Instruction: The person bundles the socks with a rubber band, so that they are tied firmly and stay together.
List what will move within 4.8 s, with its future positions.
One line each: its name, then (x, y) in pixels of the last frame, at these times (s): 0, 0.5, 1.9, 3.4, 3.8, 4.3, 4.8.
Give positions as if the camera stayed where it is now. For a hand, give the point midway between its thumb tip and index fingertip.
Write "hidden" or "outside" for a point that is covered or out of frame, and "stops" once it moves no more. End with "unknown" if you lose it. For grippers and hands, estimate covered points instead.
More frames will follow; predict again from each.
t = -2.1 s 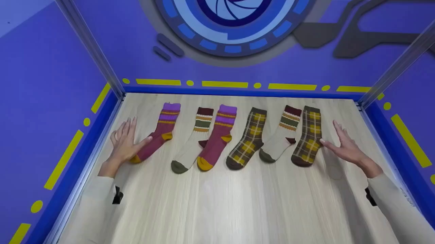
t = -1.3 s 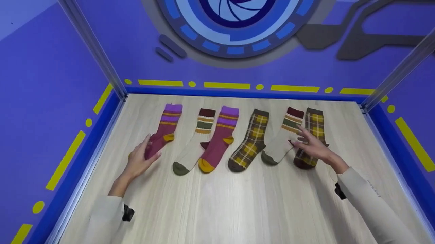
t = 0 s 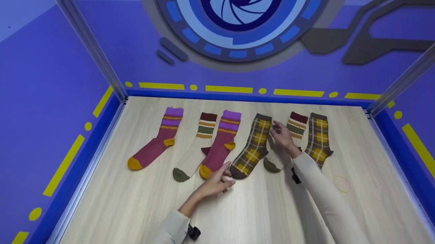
brown and yellow plaid sock: (255, 146) (255, 146) (250, 170) (243, 208) (248, 207) (250, 202) (250, 202)
left hand: (235, 174) (239, 173) (224, 191) (203, 192) (205, 191) (207, 187) (236, 179)
right hand: (275, 128) (270, 124) (262, 140) (287, 196) (289, 194) (296, 187) (318, 163)

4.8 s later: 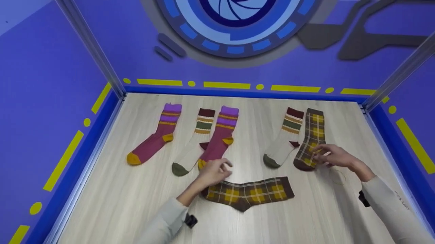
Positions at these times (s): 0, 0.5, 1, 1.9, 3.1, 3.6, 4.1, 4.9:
brown and yellow plaid sock: (313, 139) (313, 139) (314, 141) (318, 152) (322, 158) (317, 154) (306, 153) (281, 170)
left hand: (234, 173) (286, 174) (296, 171) (293, 168) (296, 165) (285, 155) (267, 148) (243, 159)
right hand: (314, 157) (321, 141) (319, 149) (336, 137) (348, 140) (354, 141) (345, 146) (324, 158)

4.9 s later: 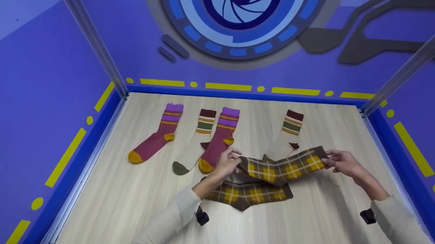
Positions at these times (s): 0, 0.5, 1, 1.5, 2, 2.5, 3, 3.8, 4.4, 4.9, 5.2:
brown and yellow plaid sock: (281, 170) (262, 181) (247, 191) (244, 192) stops
cream striped sock with green toe: (198, 142) (198, 142) (198, 142) (198, 142) (198, 142) (198, 142) (198, 142) (197, 141) (189, 147) (183, 152) (184, 152)
left hand: (243, 159) (224, 169) (209, 178) (205, 181) (204, 182) (201, 179) (183, 173) (177, 167) (161, 174) (154, 176) (156, 177)
right hand: (323, 159) (306, 174) (291, 189) (288, 189) (289, 185) (284, 176) (260, 160) (208, 143) (197, 154) (207, 131) (209, 128)

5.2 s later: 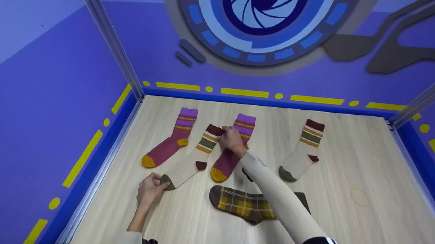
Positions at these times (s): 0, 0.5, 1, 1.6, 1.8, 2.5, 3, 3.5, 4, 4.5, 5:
cream striped sock with green toe: (196, 159) (196, 158) (196, 159) (195, 159) (195, 160) (196, 164) (195, 167) (195, 170) (199, 169) (211, 169) (222, 173)
left hand: (168, 184) (168, 184) (168, 184) (167, 184) (166, 183) (165, 183) (164, 182) (160, 180) (160, 173) (170, 171) (178, 172)
right hand: (224, 135) (219, 137) (220, 136) (217, 136) (218, 134) (223, 141) (228, 146) (232, 150) (243, 151) (259, 156) (272, 162)

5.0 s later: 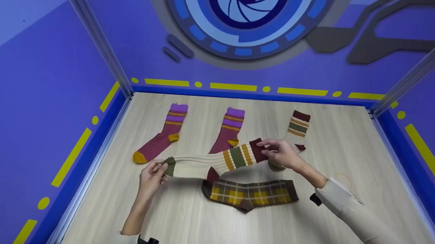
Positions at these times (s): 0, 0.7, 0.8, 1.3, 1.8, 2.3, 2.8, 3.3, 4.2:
cream striped sock with green toe: (213, 164) (233, 180) (236, 183) (246, 194) stops
cream striped sock with green toe: (293, 140) (293, 140) (293, 140) (293, 140) (293, 140) (293, 140) (293, 140) (291, 143) (284, 150)
left hand: (170, 166) (193, 176) (196, 178) (208, 186) (209, 187) (208, 179) (249, 171) (278, 165) (257, 161)
right hand: (261, 152) (284, 169) (287, 173) (296, 187) (293, 190) (297, 181) (307, 154) (302, 154) (299, 154)

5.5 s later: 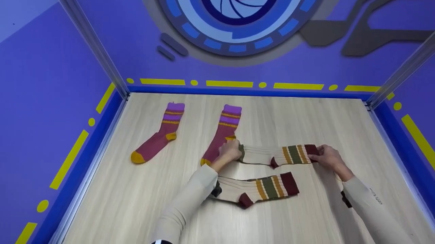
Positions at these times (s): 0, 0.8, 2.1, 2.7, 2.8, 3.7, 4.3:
cream striped sock with green toe: (275, 156) (273, 158) (251, 165) (243, 176) (242, 180) (244, 189) (245, 189)
left hand: (241, 154) (238, 152) (213, 158) (204, 169) (204, 173) (207, 185) (207, 185)
right hand: (315, 157) (315, 151) (299, 161) (292, 170) (292, 173) (292, 186) (292, 185)

